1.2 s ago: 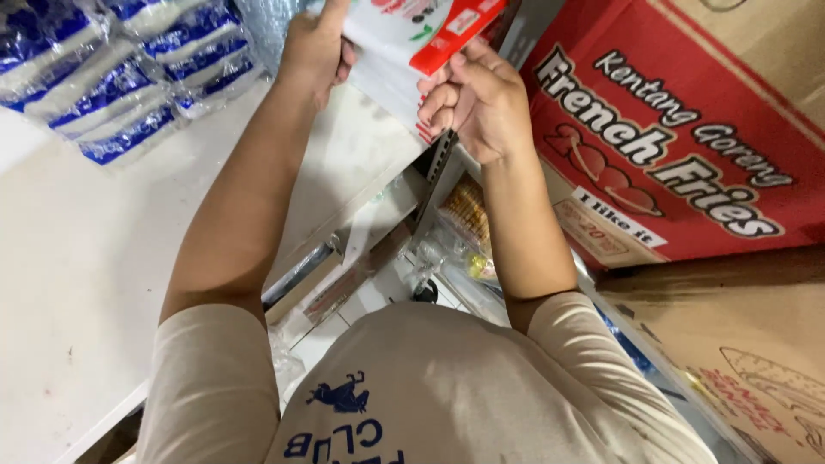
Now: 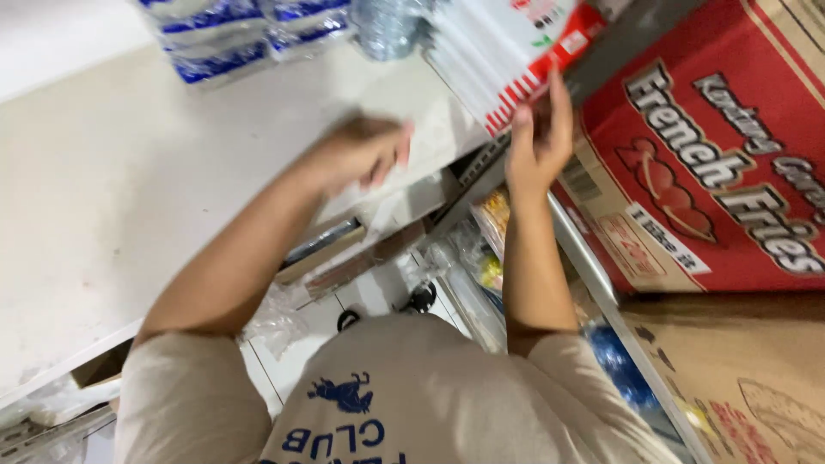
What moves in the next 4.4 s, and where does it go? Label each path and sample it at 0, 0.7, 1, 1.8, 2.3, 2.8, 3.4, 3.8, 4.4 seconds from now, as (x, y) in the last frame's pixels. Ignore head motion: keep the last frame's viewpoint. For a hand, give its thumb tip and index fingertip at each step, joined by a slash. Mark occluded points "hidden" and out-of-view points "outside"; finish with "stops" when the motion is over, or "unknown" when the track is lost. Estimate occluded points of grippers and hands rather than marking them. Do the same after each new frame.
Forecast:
left hand: (409, 126)/(398, 163) outside outside outside outside outside outside outside outside
right hand: (523, 108)/(551, 73) (344, 357)/(325, 357) outside outside outside outside outside outside outside

